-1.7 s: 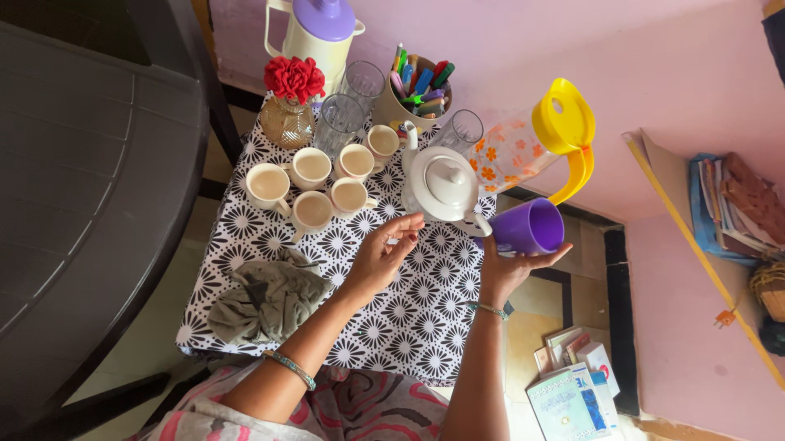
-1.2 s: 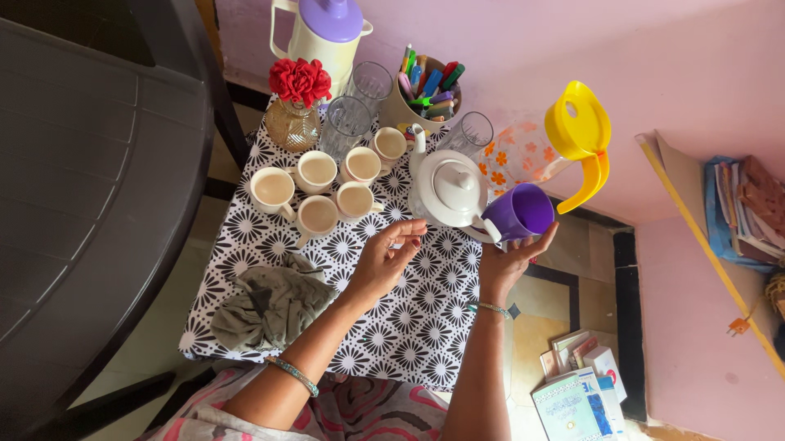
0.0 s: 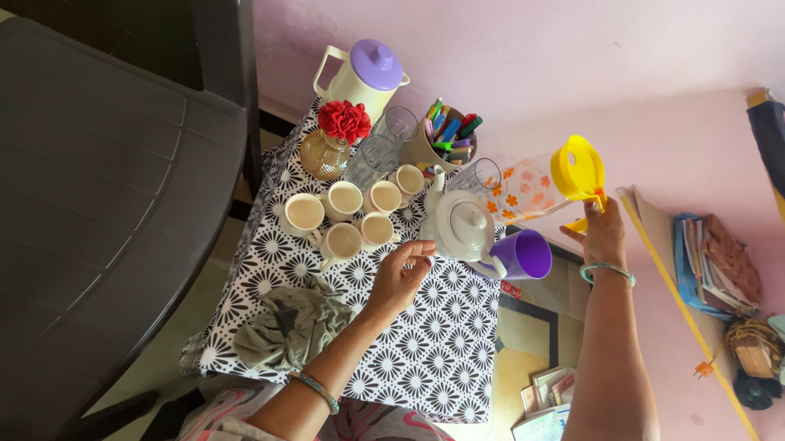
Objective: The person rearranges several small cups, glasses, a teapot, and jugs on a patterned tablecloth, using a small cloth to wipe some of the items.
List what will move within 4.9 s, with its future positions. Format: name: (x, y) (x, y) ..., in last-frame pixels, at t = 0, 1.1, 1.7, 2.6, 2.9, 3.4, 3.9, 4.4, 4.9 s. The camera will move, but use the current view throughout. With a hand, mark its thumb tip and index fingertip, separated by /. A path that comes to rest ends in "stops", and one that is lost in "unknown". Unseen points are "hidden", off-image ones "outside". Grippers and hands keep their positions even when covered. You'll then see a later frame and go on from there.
purple plastic mug: (522, 255) (523, 241) (535, 243) stops
cream thermos with purple lid: (362, 83) (362, 83) (362, 83) (479, 82) (506, 273) (493, 378) (483, 316) (509, 343) (518, 337)
left hand: (428, 264)/(433, 246) (425, 262)/(430, 245) (408, 239)/(423, 236) (426, 241)/(413, 210) (444, 272)/(451, 230) (471, 324)/(474, 375) (445, 286)/(462, 321) (463, 321)/(461, 294) (471, 319)/(472, 308)
right hand: (590, 199)/(587, 195) (542, 254)/(525, 252) (431, 127)/(454, 74) (490, 102)/(572, 56) (516, 299)/(606, 274) (562, 363)/(542, 346) (564, 347)/(538, 329) (579, 338)/(549, 310) (584, 350)/(566, 330)

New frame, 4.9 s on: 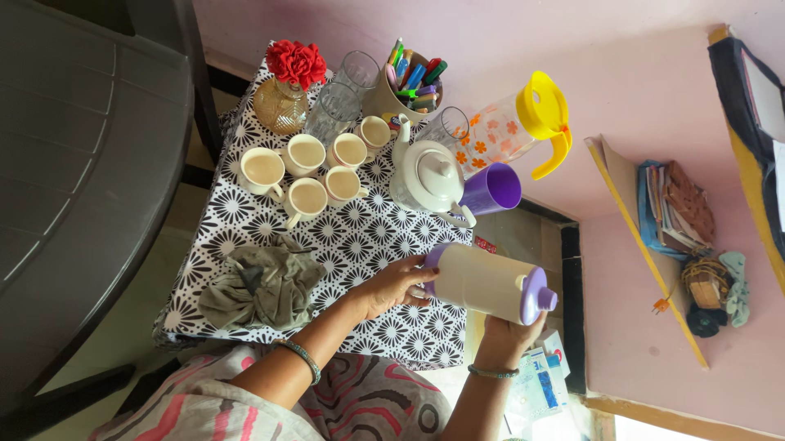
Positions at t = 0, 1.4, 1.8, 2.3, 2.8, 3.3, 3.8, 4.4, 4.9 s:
cream thermos with purple lid: (483, 283) (493, 245) stops
amber glass vase with red flower: (282, 99) (282, 99) (282, 99) (282, 99) (282, 99) (278, 96) (280, 52) (271, 45) (271, 45)
small cream teacup: (261, 170) (261, 170) (261, 170) (261, 170) (261, 170) (261, 170) (261, 170) (252, 171) (249, 106)
left hand: (436, 271)/(440, 262) (427, 269)/(424, 250) (399, 240)/(396, 208) (353, 267)/(352, 247) (374, 264)/(381, 246) (382, 268)/(388, 253) (385, 274)/(390, 259) (392, 272)/(393, 264) (400, 272)/(394, 275)
right hand: (550, 292)/(533, 275) (558, 277)/(541, 275) (455, 243)/(470, 236) (356, 264)/(375, 237) (412, 217)/(420, 207) (273, 81)/(280, 33) (279, 42)/outside (251, 198)/(234, 142) (233, 127)/(216, 81)

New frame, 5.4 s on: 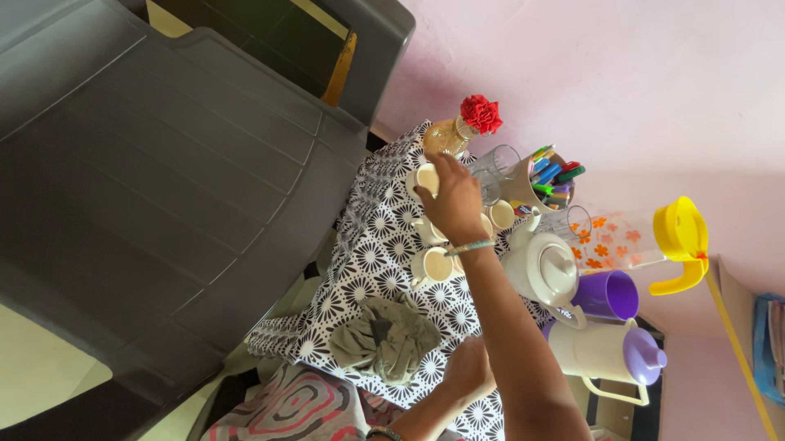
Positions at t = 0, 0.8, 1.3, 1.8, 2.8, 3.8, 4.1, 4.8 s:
left hand: (503, 355)/(497, 353) (492, 362)/(493, 349) (493, 364)/(495, 350) (493, 366)/(495, 353) (496, 368)/(495, 356) (490, 359)/(494, 347) (486, 350)/(490, 336) (441, 297)/(440, 275)
right hand: (418, 191)/(427, 158) (560, 231)/(561, 229) (559, 216)/(563, 215) (515, 185)/(509, 170) (535, 201)/(542, 193) (558, 219)/(563, 221) (529, 355)/(520, 342) (461, 328)/(462, 317)

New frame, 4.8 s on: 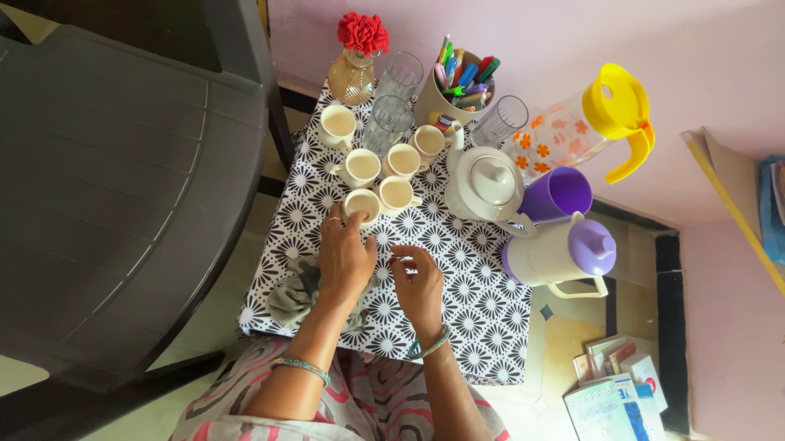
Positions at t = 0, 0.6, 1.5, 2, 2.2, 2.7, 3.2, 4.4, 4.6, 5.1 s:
small cream teacup: (337, 125) (337, 125) (337, 125) (337, 125) (337, 125) (348, 114) (358, 113) (379, 121) stops
small cream teacup: (362, 207) (303, 192) hidden hidden (315, 197) (315, 197) (315, 197) (315, 197) (319, 195) (332, 187)
small cream teacup: (361, 168) (361, 168) (348, 166) (333, 159) (332, 167) (332, 167) (332, 167) (345, 144) (354, 151) (354, 151)
left hand: (370, 235)/(361, 213) (320, 209)/(307, 201) (348, 178)/(345, 170) (335, 178)/(323, 166) (360, 136)/(327, 110) (337, 126)/(352, 91) (347, 129)/(359, 90) (331, 160)/(307, 113) (326, 193)/(287, 139) (294, 186)/(323, 163)
right hand: (396, 260)/(395, 249) (395, 265)/(393, 255) (381, 265)/(385, 255) (380, 268)/(381, 258) (378, 268)/(380, 259) (375, 267)/(374, 261) (375, 265)/(374, 259) stops

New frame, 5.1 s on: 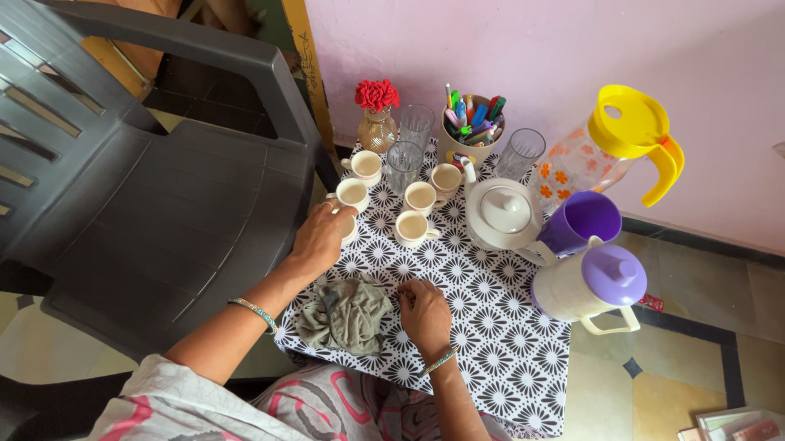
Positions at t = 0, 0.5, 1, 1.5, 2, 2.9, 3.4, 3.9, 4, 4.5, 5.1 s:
small cream teacup: (412, 228) (412, 228) (382, 210) (358, 162) stops
small cream teacup: (420, 197) (420, 197) (420, 197) (420, 197) (420, 197) (422, 199) (361, 195) (338, 193) (338, 193) (336, 194) (343, 191)
left hand: (330, 232)/(353, 212) (372, 237)/(385, 213) (380, 230)/(374, 222) (357, 181)/(350, 172) (343, 170)/(350, 160) (419, 223)/(416, 208) (355, 213)/(350, 207) (337, 211)/(334, 204) (338, 213)/(336, 201) (340, 213)/(331, 203) (345, 204)/(331, 177)

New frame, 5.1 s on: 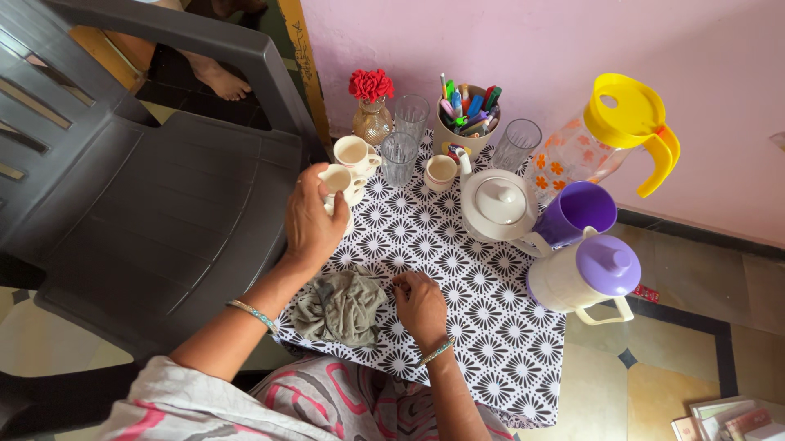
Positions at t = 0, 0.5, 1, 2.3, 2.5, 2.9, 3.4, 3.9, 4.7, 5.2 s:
olive-grey wiping cloth: (340, 307) (317, 297) (407, 266) (396, 295) (392, 356) (505, 414) (535, 420) (375, 364) (414, 244) (372, 217)
left hand: (341, 194)/(326, 166) (342, 232)/(334, 220) (412, 250)/(415, 252) (395, 240)/(401, 244) (399, 246)/(396, 248) (421, 264)/(409, 261) (425, 270)/(413, 259) (384, 242)/(378, 229) (347, 224)/(352, 219) (399, 280)/(390, 264)
right hand: (397, 290)/(398, 283) (349, 306)/(350, 268) (401, 281)/(412, 240) (415, 296)/(404, 276) (417, 357)/(413, 325) (530, 405)/(503, 381) (562, 434)/(544, 399) (386, 365)/(383, 335) (429, 259)/(443, 232) (402, 229)/(383, 209)

